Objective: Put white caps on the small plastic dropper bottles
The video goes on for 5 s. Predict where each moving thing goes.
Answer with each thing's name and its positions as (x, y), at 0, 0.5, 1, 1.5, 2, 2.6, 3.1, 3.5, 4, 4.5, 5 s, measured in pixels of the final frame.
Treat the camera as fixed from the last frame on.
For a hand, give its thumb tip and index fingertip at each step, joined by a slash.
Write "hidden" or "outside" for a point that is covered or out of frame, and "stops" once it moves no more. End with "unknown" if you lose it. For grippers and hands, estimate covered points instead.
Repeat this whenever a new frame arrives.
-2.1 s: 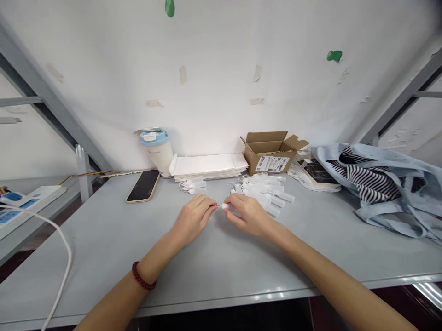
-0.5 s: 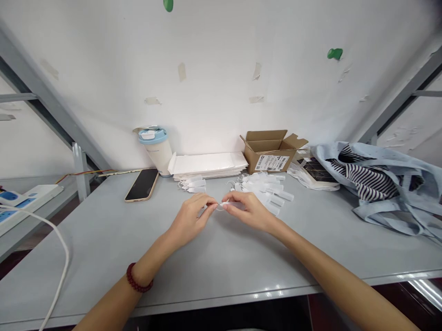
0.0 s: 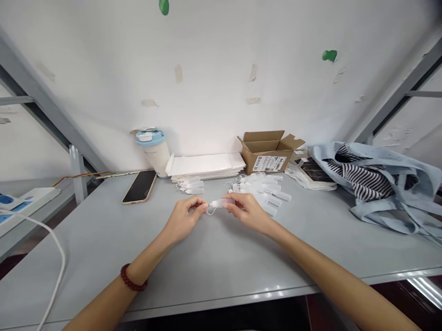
small translucent dropper bottle with white cap: (220, 202) (218, 200) (214, 200) (196, 195) (199, 195) hidden hidden hidden hidden hidden hidden
small translucent dropper bottle with white cap: hidden hidden hidden (234, 192) (233, 189) (226, 194) (221, 200) (221, 200) stops
left hand: (208, 204)/(207, 213) (204, 197)/(204, 209) (203, 198)/(199, 209) (189, 196)/(190, 195) (197, 202)/(199, 200) (203, 194)/(205, 193) (207, 198)/(208, 203) (207, 198)/(207, 203) (207, 198)/(207, 204) (211, 206)/(211, 214) (211, 204)/(212, 207)
right hand: (224, 203)/(221, 208) (221, 201)/(217, 201) (226, 204)/(222, 199) (229, 204)/(230, 200) (237, 194)/(233, 195) (228, 194)/(225, 194) (224, 198)/(221, 198) (224, 198)/(220, 200) (225, 197)/(221, 199) (226, 199)/(224, 205) (226, 197)/(224, 203)

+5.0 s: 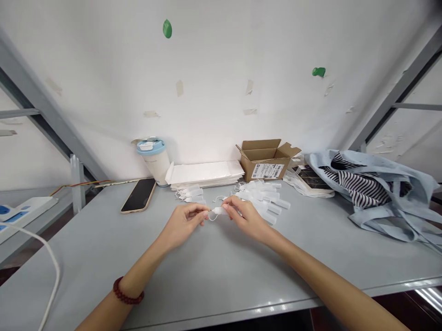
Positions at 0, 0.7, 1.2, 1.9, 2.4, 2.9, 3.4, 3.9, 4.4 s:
small translucent dropper bottle with white cap: (223, 211) (220, 214) (210, 204) (205, 203) hidden hidden hidden hidden hidden
small translucent dropper bottle with white cap: hidden hidden hidden (228, 198) (225, 208) stops
left hand: (210, 213)/(212, 216) (211, 215)/(209, 225) (199, 206)/(196, 213) (202, 210)/(205, 207) (212, 212)/(213, 204) (206, 206)/(206, 206) (208, 209)/(210, 213) stops
right hand: (225, 205)/(223, 211) (223, 212)/(221, 216) (223, 209)/(222, 200) (232, 203)/(223, 201) (222, 210)/(219, 201) (218, 217)/(219, 210) (221, 212)/(219, 208) stops

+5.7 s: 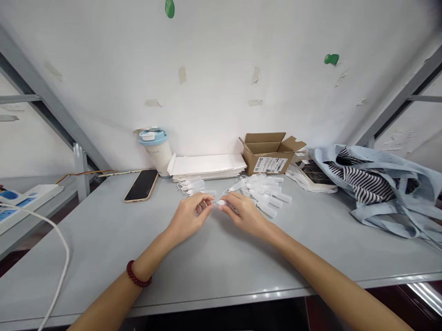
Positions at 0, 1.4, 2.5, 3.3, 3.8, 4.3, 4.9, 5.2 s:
small translucent dropper bottle with white cap: (226, 203) (222, 207) (224, 206) (203, 186) (201, 189) (201, 188) hidden hidden
small translucent dropper bottle with white cap: hidden hidden hidden (248, 215) (243, 208) (240, 214) (233, 203) (233, 204)
left hand: (212, 206)/(214, 203) (213, 210)/(216, 208) (211, 208)/(214, 210) (190, 192)/(192, 193) (193, 195)/(196, 189) (202, 203)/(206, 196) (212, 205)/(215, 201) (214, 206)/(217, 208)
right hand: (220, 207)/(219, 205) (221, 211)/(217, 210) (227, 207)/(218, 207) (235, 193)/(232, 190) (240, 202)/(244, 204) (241, 216)/(242, 217) (231, 203)/(227, 208) (231, 203)/(226, 209)

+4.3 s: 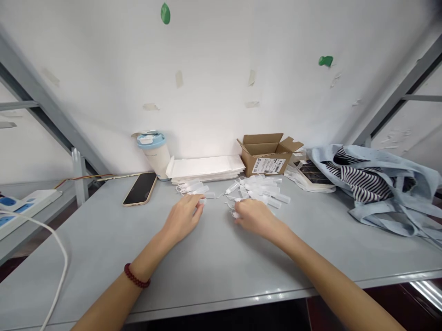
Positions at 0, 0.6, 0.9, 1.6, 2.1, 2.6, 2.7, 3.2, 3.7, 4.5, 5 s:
small translucent dropper bottle with white cap: (239, 216) (232, 205) (232, 206) (230, 210) (230, 210) (230, 211) (230, 211) (227, 212) (226, 216) (228, 216) (227, 220)
left hand: (202, 205)/(206, 199) (211, 208)/(214, 203) (213, 209)/(216, 211) (214, 207)/(217, 212) (214, 207)/(217, 213) (214, 208)/(217, 213) (214, 208)/(217, 213) (215, 211)/(217, 217) (216, 215)/(218, 221) (217, 217)/(219, 222) (219, 220)/(222, 227)
right hand: (240, 217)/(241, 218) (230, 205)/(226, 210) (230, 205)/(225, 211) (229, 208)/(223, 215) (229, 207)/(224, 214) (229, 207)/(225, 215) (229, 208)/(225, 216) (223, 211)/(222, 214) (223, 207)/(224, 218) (228, 204)/(230, 216) (226, 206)/(223, 212)

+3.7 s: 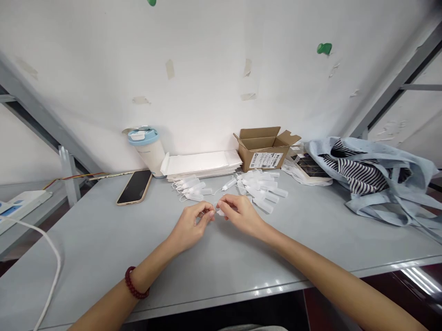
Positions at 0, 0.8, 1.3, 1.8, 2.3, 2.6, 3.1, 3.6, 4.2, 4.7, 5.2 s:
small translucent dropper bottle with white cap: (223, 212) (225, 212) (224, 216) (193, 191) (197, 189) hidden hidden hidden hidden hidden hidden
small translucent dropper bottle with white cap: hidden hidden hidden (240, 204) (237, 209) (229, 203) (227, 205) (226, 208) (226, 209) (221, 211) (220, 201)
left hand: (213, 211)/(215, 217) (214, 213)/(216, 218) (216, 216)/(219, 223) (187, 193)/(188, 194) (190, 198)/(195, 189) (202, 199)/(205, 191) (209, 201)/(209, 207) (211, 204)/(212, 211) (211, 204)/(212, 212) (211, 209)/(212, 217) (207, 202)/(211, 206)
right hand: (220, 203)/(221, 215) (225, 200)/(227, 211) (223, 202)/(220, 208) (238, 198)/(238, 194) (238, 211)/(236, 210) (227, 206)/(224, 204) (225, 209)/(221, 208) (223, 210)/(220, 210) (223, 210)/(219, 210) (221, 213)/(215, 214) (220, 206)/(214, 199)

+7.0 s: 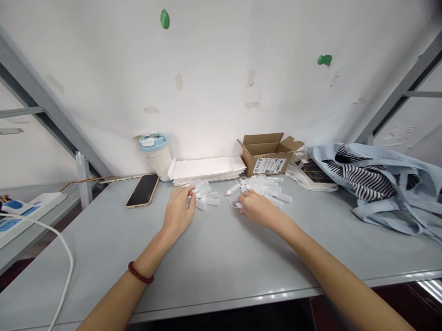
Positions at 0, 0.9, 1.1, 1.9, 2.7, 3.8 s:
small translucent dropper bottle with white cap: (244, 207) (233, 206) (233, 210) (235, 211) (234, 215) (232, 215)
left hand: (195, 196)/(198, 190) (217, 212)/(221, 215) (218, 212)/(222, 215) (219, 211)/(224, 216) (220, 216)/(226, 221) (221, 218)/(227, 222)
right hand: (244, 210)/(242, 208) (233, 203)/(234, 215) (233, 206)/(233, 217) (234, 206)/(234, 218) (231, 209)/(228, 215) (232, 212)/(229, 216)

